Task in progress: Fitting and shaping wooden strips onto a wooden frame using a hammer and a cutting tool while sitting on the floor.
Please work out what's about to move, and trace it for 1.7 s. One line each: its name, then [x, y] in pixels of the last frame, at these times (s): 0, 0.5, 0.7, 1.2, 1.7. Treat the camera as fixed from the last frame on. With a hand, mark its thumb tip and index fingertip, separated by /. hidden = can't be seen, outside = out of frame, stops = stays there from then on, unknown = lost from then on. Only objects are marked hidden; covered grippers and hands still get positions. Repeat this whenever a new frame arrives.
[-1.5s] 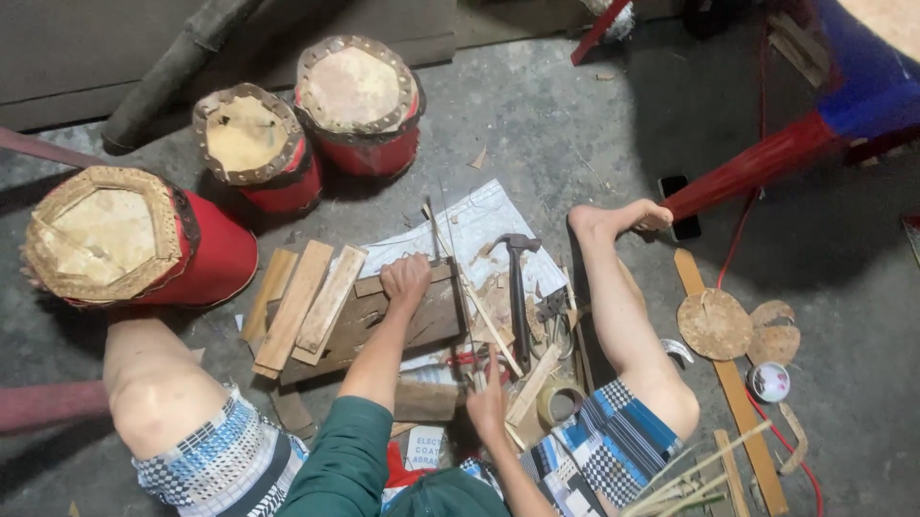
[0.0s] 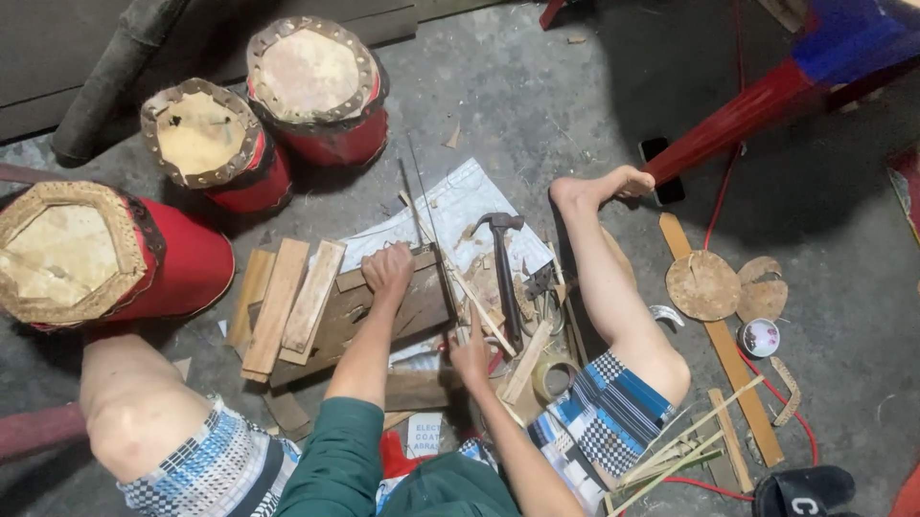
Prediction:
thin metal hand saw: [437, 250] [446, 286] [442, 269] [443, 257] [441, 275]
right hand: [447, 345]/[469, 304] [453, 372]/[467, 325] [456, 378]/[482, 325] [451, 358]/[480, 310] [453, 368]/[477, 313]

